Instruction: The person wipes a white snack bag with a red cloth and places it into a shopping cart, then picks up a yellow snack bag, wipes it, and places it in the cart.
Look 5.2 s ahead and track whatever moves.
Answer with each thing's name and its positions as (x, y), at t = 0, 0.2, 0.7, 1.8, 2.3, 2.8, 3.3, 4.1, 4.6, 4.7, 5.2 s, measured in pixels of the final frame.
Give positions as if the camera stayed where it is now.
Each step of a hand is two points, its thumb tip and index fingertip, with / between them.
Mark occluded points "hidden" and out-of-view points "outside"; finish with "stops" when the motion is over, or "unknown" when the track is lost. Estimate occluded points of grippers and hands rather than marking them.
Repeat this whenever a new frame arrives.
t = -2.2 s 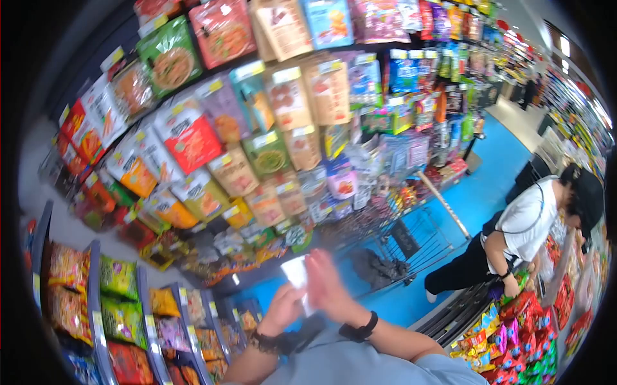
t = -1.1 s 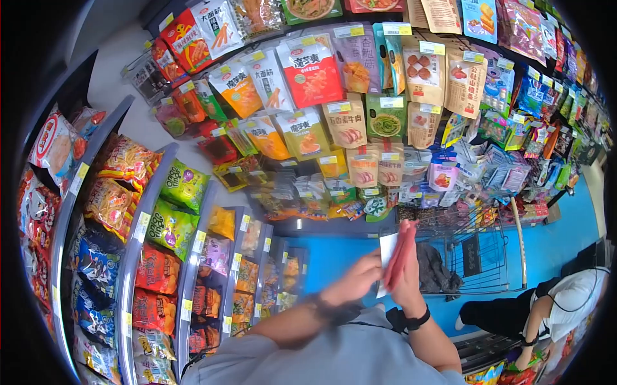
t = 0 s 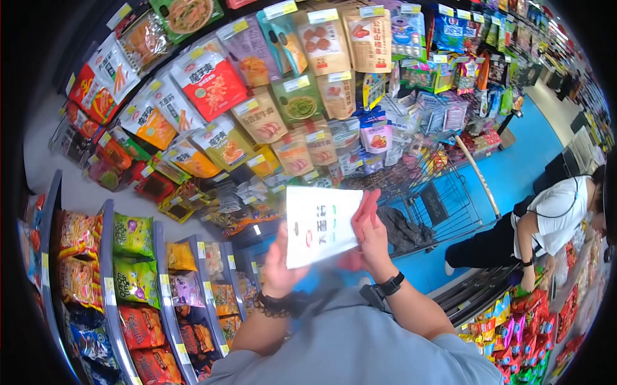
red cloth: (364, 219) (364, 217) (371, 215) (341, 210) (337, 209) (330, 223) (332, 219) (394, 210) (333, 248) (324, 248) (250, 217)
white snack bag: (322, 224) (315, 211) (337, 213) (331, 205) (335, 198) (335, 208) (314, 238) (336, 229) (311, 236) (302, 235) (214, 251)
left hand: (279, 243)/(304, 216) (325, 240)/(318, 214) (327, 222)/(296, 198) (289, 229)/(323, 207) (297, 223)/(326, 202) (290, 223)/(326, 208) (288, 227)/(313, 208) (306, 240)/(312, 227) (318, 248)/(311, 224) (307, 246)/(305, 233) (208, 256)/(211, 253)
right hand: (365, 213)/(356, 206) (366, 211)/(360, 202) (365, 212)/(342, 202) (336, 229)/(341, 209) (324, 234)/(342, 190) (320, 244)/(326, 204) (326, 238)/(336, 198) (392, 208)/(374, 200) (332, 246)/(328, 241) (323, 249)/(321, 243) (250, 223)/(246, 211)

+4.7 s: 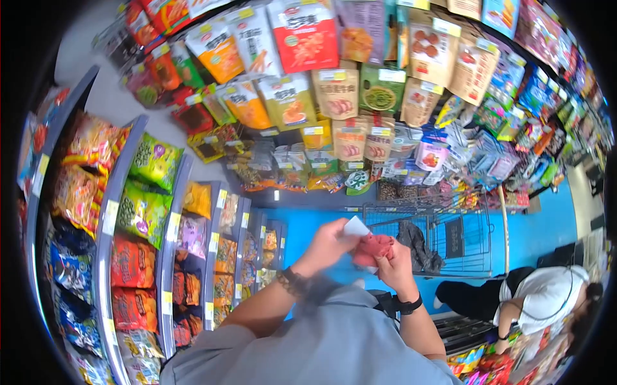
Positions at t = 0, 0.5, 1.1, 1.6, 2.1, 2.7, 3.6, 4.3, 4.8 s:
red cloth: (373, 250) (304, 190) (249, 173) (257, 147) (248, 141) (251, 140) (207, 171) (193, 169) (200, 175)
white snack bag: (357, 229) (248, 210) (229, 182) (246, 148) (237, 141) (239, 140) hidden hidden hidden
left hand: (359, 243)/(360, 228) (240, 214)/(242, 211) (214, 193)/(213, 187) (213, 176)/(216, 173) (209, 177)/(212, 175) (211, 176)/(213, 174) (210, 172)/(207, 173) (199, 169)/(198, 165) (205, 175)/(202, 173)
right hand: (372, 251)/(371, 243) (302, 196)/(302, 181) (244, 172)/(247, 171) (252, 145)/(255, 148) (243, 141)/(247, 141) (248, 139)/(255, 134) (210, 140)/(214, 137) (219, 130)/(225, 133) (219, 139)/(220, 140)

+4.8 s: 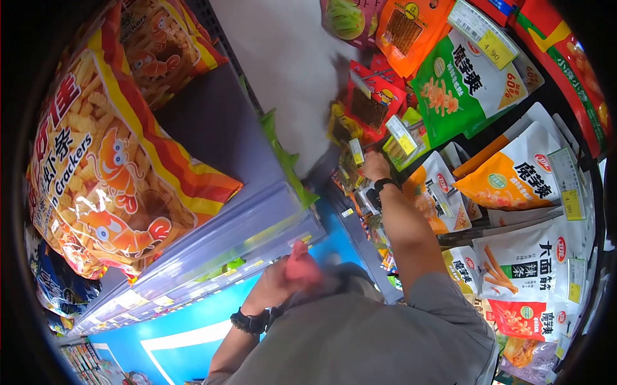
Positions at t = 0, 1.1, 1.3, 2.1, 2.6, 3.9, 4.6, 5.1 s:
red cloth: (302, 268) (276, 283) (275, 283) (284, 275) (284, 276) (287, 273) (279, 290) (262, 331)
yellow snack bag: hidden hidden hidden hidden hidden hidden (342, 191) (352, 310)
left hand: (306, 283)/(306, 265) (279, 300)/(280, 282) (282, 298)/(281, 280) (288, 292)/(289, 278) (286, 293)/(284, 280) (285, 288)/(286, 274) (272, 303)/(276, 290) (255, 337)/(265, 327)
right hand: (365, 162)/(365, 161) (348, 167)/(354, 160) (349, 164)/(353, 159) (354, 164)/(355, 161) (360, 167)/(361, 166) (345, 171)/(348, 168) (345, 216)/(347, 214) (350, 345)/(352, 346)

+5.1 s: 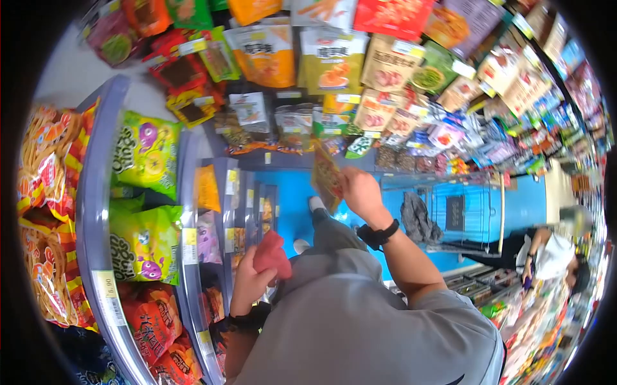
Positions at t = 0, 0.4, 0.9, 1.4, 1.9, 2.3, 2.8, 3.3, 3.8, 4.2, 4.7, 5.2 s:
red cloth: (272, 256) (330, 246) (355, 251) (358, 268) (370, 300) (368, 302) (434, 307) (476, 316) (484, 305) (491, 304) (508, 295) (512, 293)
yellow snack bag: (326, 178) (412, 198) (398, 202) (386, 197) (386, 197) (386, 197) (386, 197) (386, 197) (386, 197) (386, 197) (386, 197) hidden
clear plastic bag of fried food: hidden hidden hidden hidden hidden hidden hidden (520, 333) (520, 333) (520, 333) (520, 333) (525, 313)
left hand: (274, 268)/(269, 250) (329, 258)/(328, 240) (357, 262)/(353, 249) (357, 280)/(355, 266) (364, 309)/(364, 296) (363, 314)/(362, 296) (428, 315)/(433, 307) (472, 322)/(475, 317) (482, 308)/(484, 305) (490, 305)/(491, 302) (508, 298)/(508, 294) (513, 296)/(513, 293)
right hand: (341, 179)/(345, 179) (430, 205)/(430, 208) (413, 206)/(414, 205) (392, 243)/(389, 245) (393, 302)/(391, 302) (400, 285)/(398, 287) (426, 297)/(424, 297) (429, 326)/(424, 327) (442, 321)/(436, 325) (491, 325)/(485, 328) (516, 317)/(516, 316) (518, 316)/(517, 315)

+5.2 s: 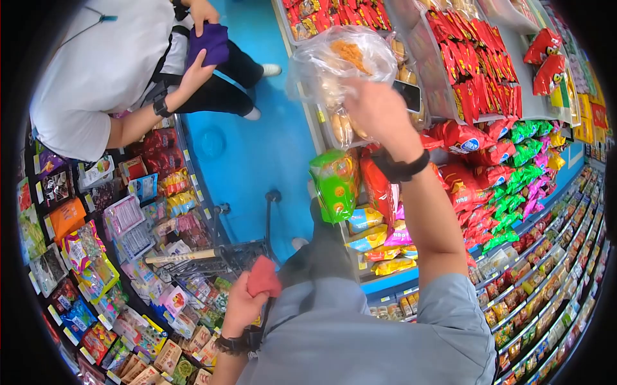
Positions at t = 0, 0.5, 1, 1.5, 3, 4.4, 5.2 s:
red cloth: (263, 278) (255, 274) (255, 271) (255, 268) (257, 268) (261, 268) (261, 273)
orange fried food piece: (347, 52) (347, 52) (347, 52) (347, 52) (347, 52) (356, 38) (358, 32)
left hand: (266, 292)/(261, 281) (258, 287)/(253, 278) (257, 284)/(252, 275) (260, 282)/(253, 272) (262, 282)/(255, 273) (266, 282)/(260, 273) (265, 288)/(259, 278)
right hand: (354, 97)/(351, 89) (375, 77)/(379, 77) (371, 77)/(373, 76) (370, 64)/(373, 66) (362, 39)/(361, 37) (361, 25)/(362, 30) (373, 20)/(367, 24)

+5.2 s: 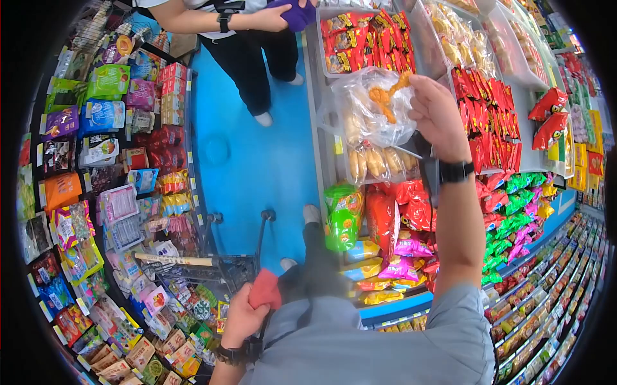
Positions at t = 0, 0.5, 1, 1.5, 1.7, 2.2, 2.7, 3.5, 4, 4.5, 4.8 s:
red cloth: (265, 290) (256, 319) (234, 374) outside outside outside outside outside stops
left hand: (267, 304)/(262, 294) (260, 333)/(254, 322) (241, 381)/(234, 373) outside outside outside outside outside stops

